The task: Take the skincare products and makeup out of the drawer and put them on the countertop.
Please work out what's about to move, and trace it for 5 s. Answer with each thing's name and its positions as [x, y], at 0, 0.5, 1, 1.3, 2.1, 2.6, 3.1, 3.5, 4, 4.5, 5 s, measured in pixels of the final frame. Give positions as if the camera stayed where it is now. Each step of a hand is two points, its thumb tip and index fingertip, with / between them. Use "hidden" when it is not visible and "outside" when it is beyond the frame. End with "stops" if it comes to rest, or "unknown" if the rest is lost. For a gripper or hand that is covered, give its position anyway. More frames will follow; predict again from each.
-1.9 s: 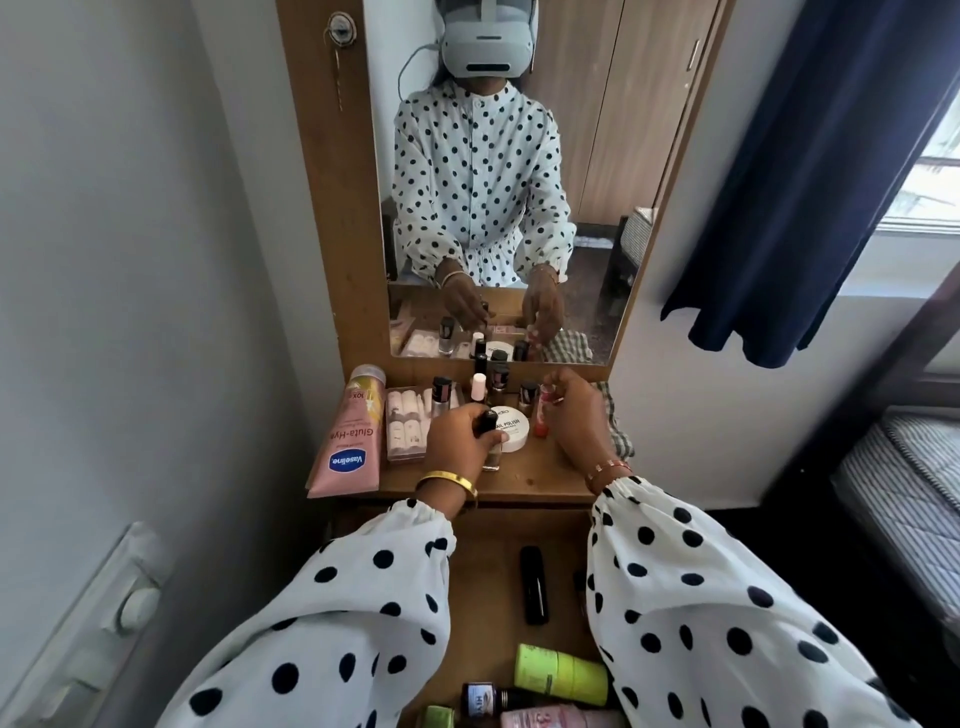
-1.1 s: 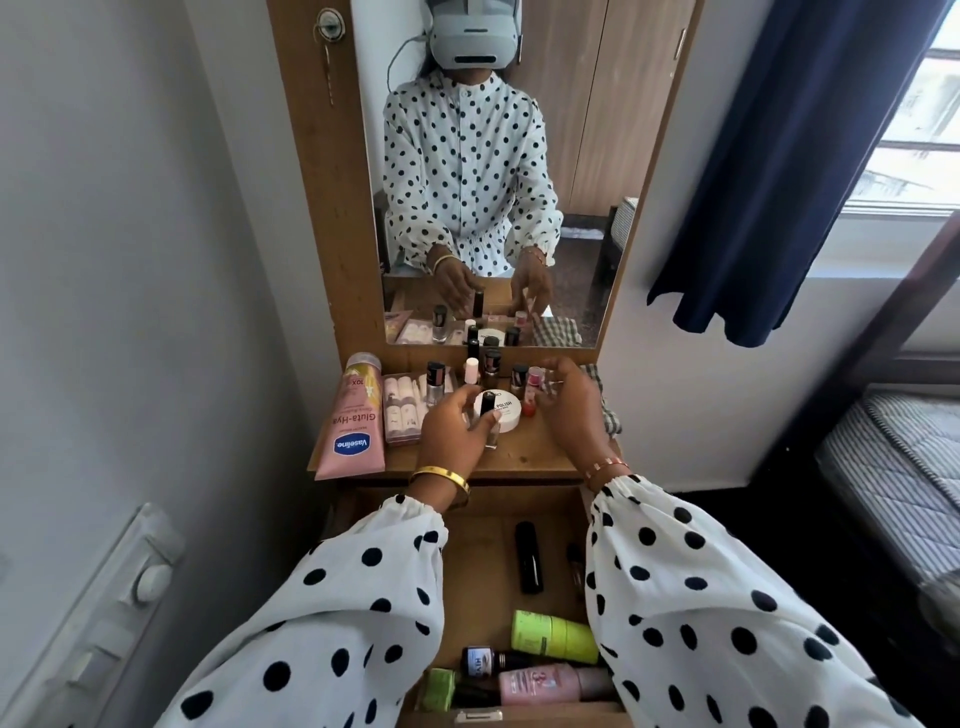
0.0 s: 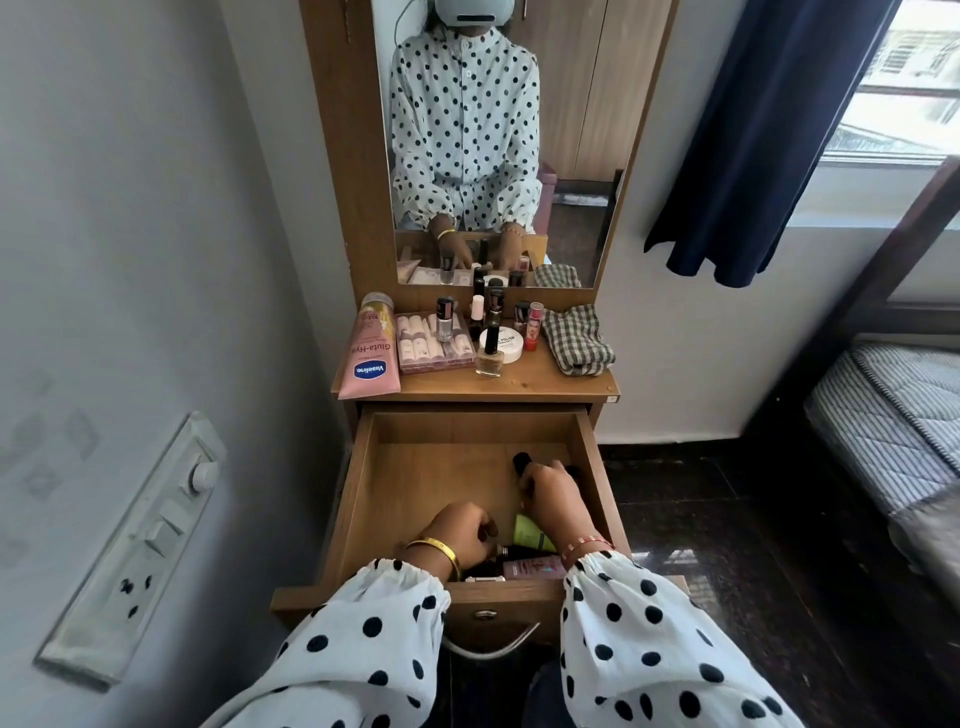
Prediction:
black cosmetic tube: [523, 468] [510, 470] [526, 459] [511, 462] [505, 458] [527, 365] [544, 345] [545, 340] stops
small dark bottle with white label: [495, 551] [496, 550] [469, 481] [448, 469] [452, 470] [450, 383] [471, 360] [512, 371] [533, 360] stops
left hand: [493, 538]/[494, 525] [486, 549]/[484, 539] [459, 497]/[457, 471] [453, 478]/[453, 461] [461, 478]/[458, 463] [461, 392]/[446, 377] [481, 371]/[467, 346] [523, 386]/[518, 364] [529, 365]/[528, 344] [525, 362]/[524, 344] [509, 394]/[512, 385]
right hand: [538, 494]/[524, 485] [530, 469]/[524, 461] [552, 447]/[534, 459] [534, 441]/[519, 459] [516, 453]/[512, 452] [526, 354]/[544, 348] [539, 340]/[545, 326] [544, 335]/[550, 310] [548, 337]/[547, 309] [550, 340]/[548, 308] [538, 390]/[534, 381]

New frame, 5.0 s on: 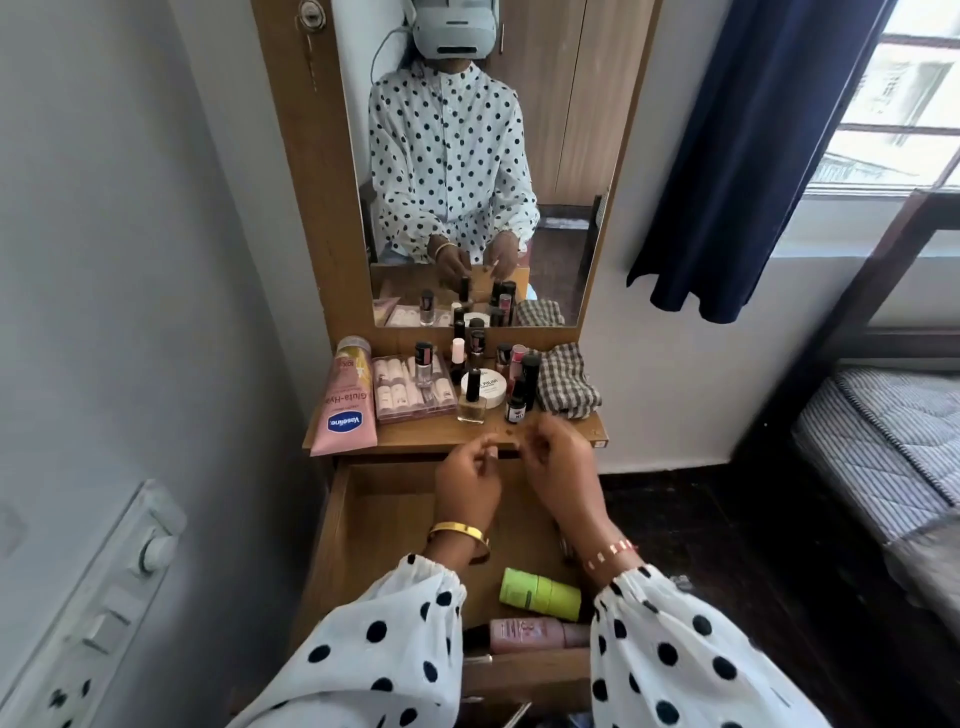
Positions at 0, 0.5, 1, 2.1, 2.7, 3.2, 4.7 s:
lime green stick container: [540, 594] [523, 587] [477, 572] [439, 516] [449, 517] [435, 522] [325, 399]
pink bottle with translucent cap: [537, 635] [537, 635] [537, 635] [537, 635] [514, 629] [510, 575] [383, 385]
left hand: [492, 446]/[496, 435] [458, 546]/[475, 540] [468, 533]/[470, 564] [408, 520]/[447, 539] [449, 529]/[461, 536] [459, 545]/[443, 526] [361, 412]/[338, 397]
right hand: [523, 441]/[518, 432] [530, 591]/[525, 562] [470, 588]/[475, 547] [486, 607]/[484, 597] [495, 606]/[511, 591] [490, 572]/[509, 543] [374, 387]/[391, 366]

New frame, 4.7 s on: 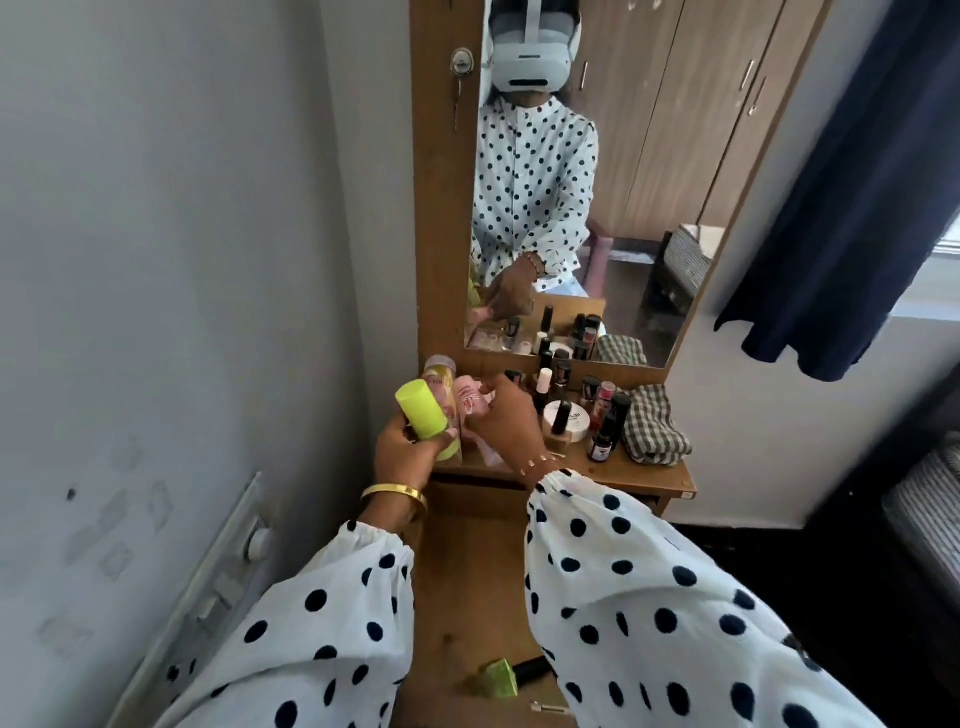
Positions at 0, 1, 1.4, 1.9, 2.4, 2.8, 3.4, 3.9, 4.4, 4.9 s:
lime green stick container: [427, 417] [437, 424] [453, 422] [494, 435] [491, 433] [526, 435] [595, 368] [580, 383] stops
left hand: [455, 433]/[431, 415] [462, 437]/[438, 413] [478, 437]/[444, 410] [509, 448]/[481, 414] [506, 453]/[493, 430] [528, 460]/[510, 427] [529, 421]/[537, 405] [546, 451]/[547, 430] [542, 448]/[552, 431] [499, 541]/[515, 537]
right hand: [467, 410]/[482, 390] [482, 410]/[475, 390] [474, 406]/[465, 389] [487, 408]/[494, 393] [510, 459]/[509, 449] [519, 476]/[531, 423] [588, 376]/[611, 338] [584, 381]/[584, 350] [583, 376]/[582, 345] [550, 515]/[544, 511]

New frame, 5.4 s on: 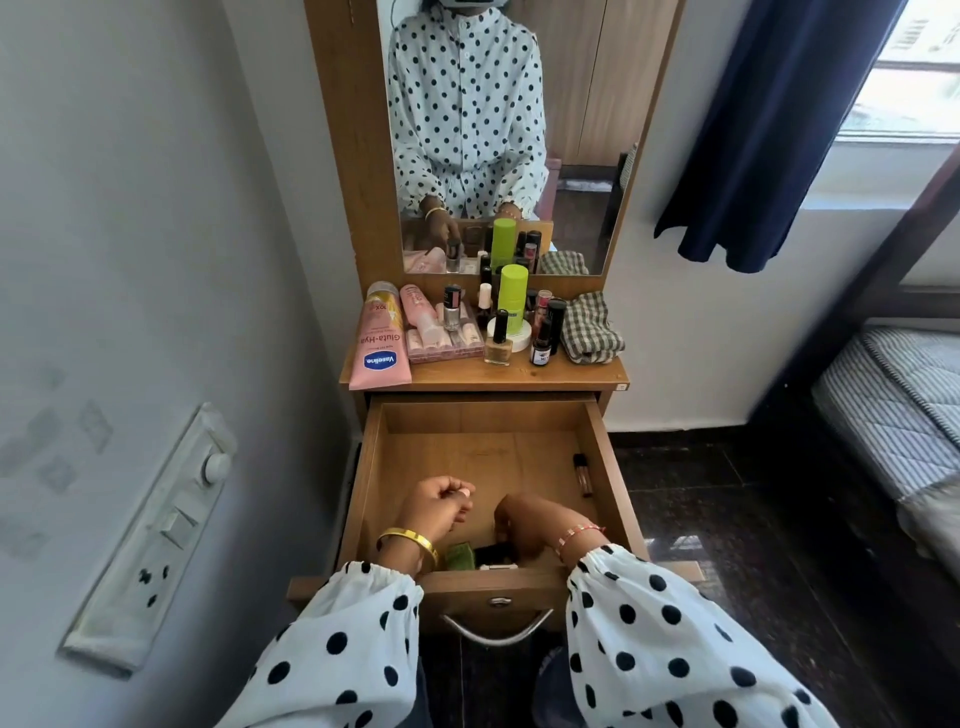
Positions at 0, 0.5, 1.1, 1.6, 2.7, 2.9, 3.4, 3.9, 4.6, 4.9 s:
green nail polish bottle with black cap: [470, 557] [465, 490] [458, 498] [455, 495] [427, 369] [440, 375] [499, 373] [521, 351] stops
peach lip gloss with black cap: [582, 474] [564, 475] [544, 476] [511, 481] [456, 365] stops
left hand: [462, 490]/[476, 493] [483, 501]/[483, 483] [466, 484]/[470, 477] [464, 484]/[455, 470] [421, 352]/[407, 343] [433, 359]/[421, 344] [487, 363]/[482, 343] [484, 390]/[480, 357] [490, 385]/[489, 353] [522, 383]/[525, 360]
right hand: [513, 555]/[503, 534] [496, 473]/[485, 470] [553, 482]/[551, 466] [518, 486]/[521, 484] [473, 358]/[465, 348] [465, 364]/[457, 349] [510, 348]/[501, 332] [538, 326]/[517, 315] [536, 311]/[523, 302] [584, 336]/[583, 319]

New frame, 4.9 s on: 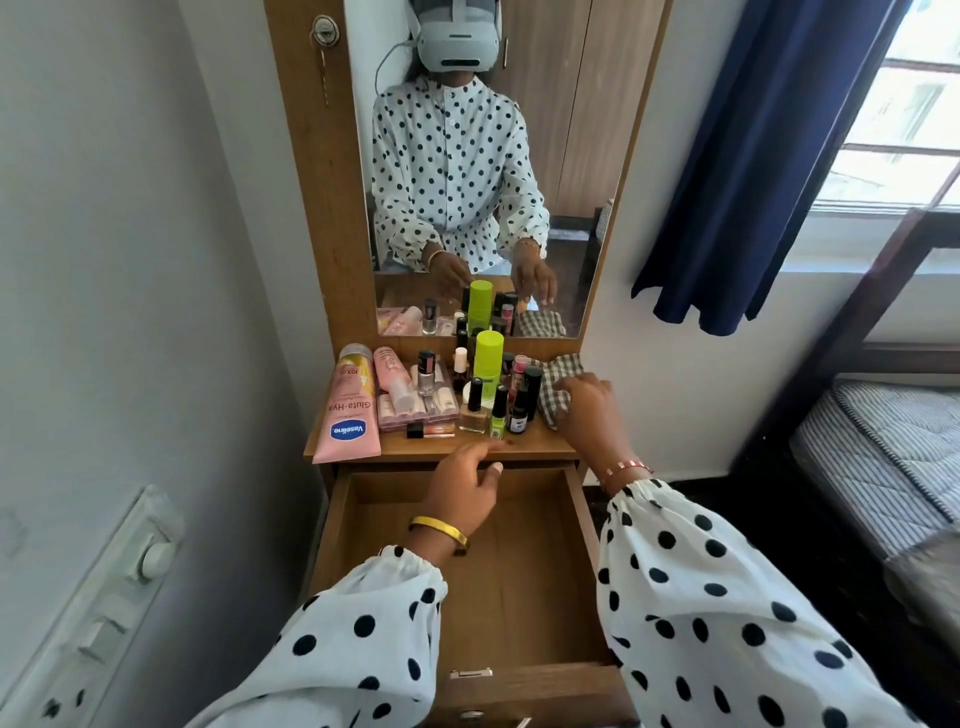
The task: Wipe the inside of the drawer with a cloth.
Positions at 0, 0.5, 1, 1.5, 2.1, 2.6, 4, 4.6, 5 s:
checkered cloth: [561, 386] [575, 391] [540, 473] [489, 534] [503, 526] [524, 536] [375, 541] [531, 545] [366, 598]
left hand: [498, 458]/[501, 431] [501, 467]/[507, 447] [500, 475]/[514, 496] [479, 528]/[487, 523] [391, 535]/[407, 530] [347, 562]/[328, 511] [332, 561]/[320, 512] [326, 555]/[319, 524] [327, 550]/[329, 525]
right hand: [562, 404]/[561, 386] [572, 412]/[567, 405] [526, 508]/[533, 487] [487, 540]/[502, 504] [490, 560]/[507, 529] [524, 540]/[537, 515] [379, 537]/[377, 512] [523, 563]/[533, 535] [356, 608]/[360, 548]

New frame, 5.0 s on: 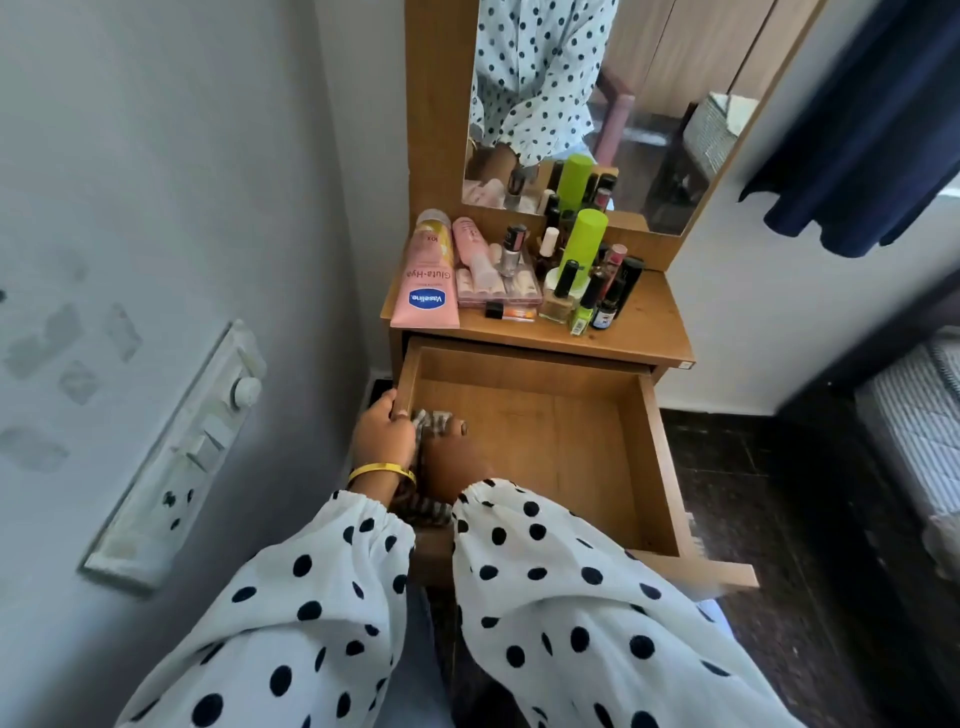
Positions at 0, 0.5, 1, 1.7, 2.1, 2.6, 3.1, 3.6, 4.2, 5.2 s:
checkered cloth: [429, 462] [566, 438] [551, 470] [418, 437] [428, 425] [426, 431] [429, 494] [442, 508] [504, 511] [626, 400]
left hand: [400, 412]/[399, 391] [410, 419]/[391, 384] [411, 416]/[394, 386] [395, 428]/[400, 395] [391, 423]/[396, 398] [393, 421]/[393, 393] [385, 427]/[388, 392] [390, 409]/[387, 381] [492, 438]/[508, 416] [499, 454]/[506, 439]
right hand: [422, 468]/[427, 417] [554, 444]/[556, 415] [557, 490]/[563, 446] [415, 441]/[423, 416] [418, 412]/[426, 397] [430, 439]/[424, 414] [413, 481]/[410, 464] [444, 507]/[435, 505] [524, 513]/[514, 507] [594, 418]/[601, 416]

